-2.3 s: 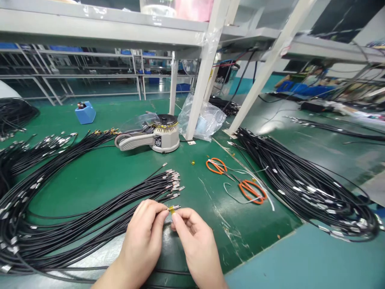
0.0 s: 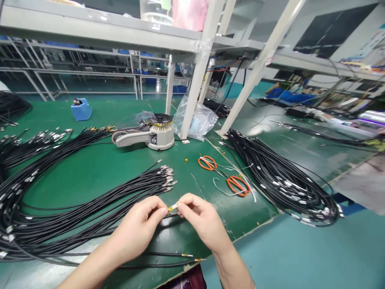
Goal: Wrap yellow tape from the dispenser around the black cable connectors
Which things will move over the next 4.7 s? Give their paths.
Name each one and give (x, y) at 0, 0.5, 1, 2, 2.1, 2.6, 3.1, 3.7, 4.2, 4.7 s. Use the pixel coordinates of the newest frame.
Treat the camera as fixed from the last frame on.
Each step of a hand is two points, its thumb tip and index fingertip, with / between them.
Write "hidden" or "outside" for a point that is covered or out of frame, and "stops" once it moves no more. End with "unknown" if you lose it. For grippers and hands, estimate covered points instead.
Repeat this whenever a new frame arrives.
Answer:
black cable with metal connector: (168, 210) (178, 233) (173, 247) stops
black cable with metal connector: hidden hidden hidden (167, 183) (167, 182) (167, 186) (166, 195) (166, 195) (165, 192) (167, 195)
strip of yellow tape: (171, 209) (181, 233) hidden hidden hidden hidden hidden hidden hidden hidden
strip of yellow tape: hidden hidden hidden (173, 126) (174, 126) (178, 195) (172, 203) (172, 201) (170, 196) (172, 198)
left hand: (168, 208)/(165, 220) (180, 232)/(180, 246) (162, 190)/(165, 193) (159, 181)/(165, 176) (159, 178)/(164, 174) (163, 190)/(169, 184) (159, 202)/(171, 200) (158, 203)/(173, 193) (160, 200)/(167, 189) (163, 201)/(169, 196)
right hand: (178, 204)/(177, 210) (182, 230)/(182, 238) unknown

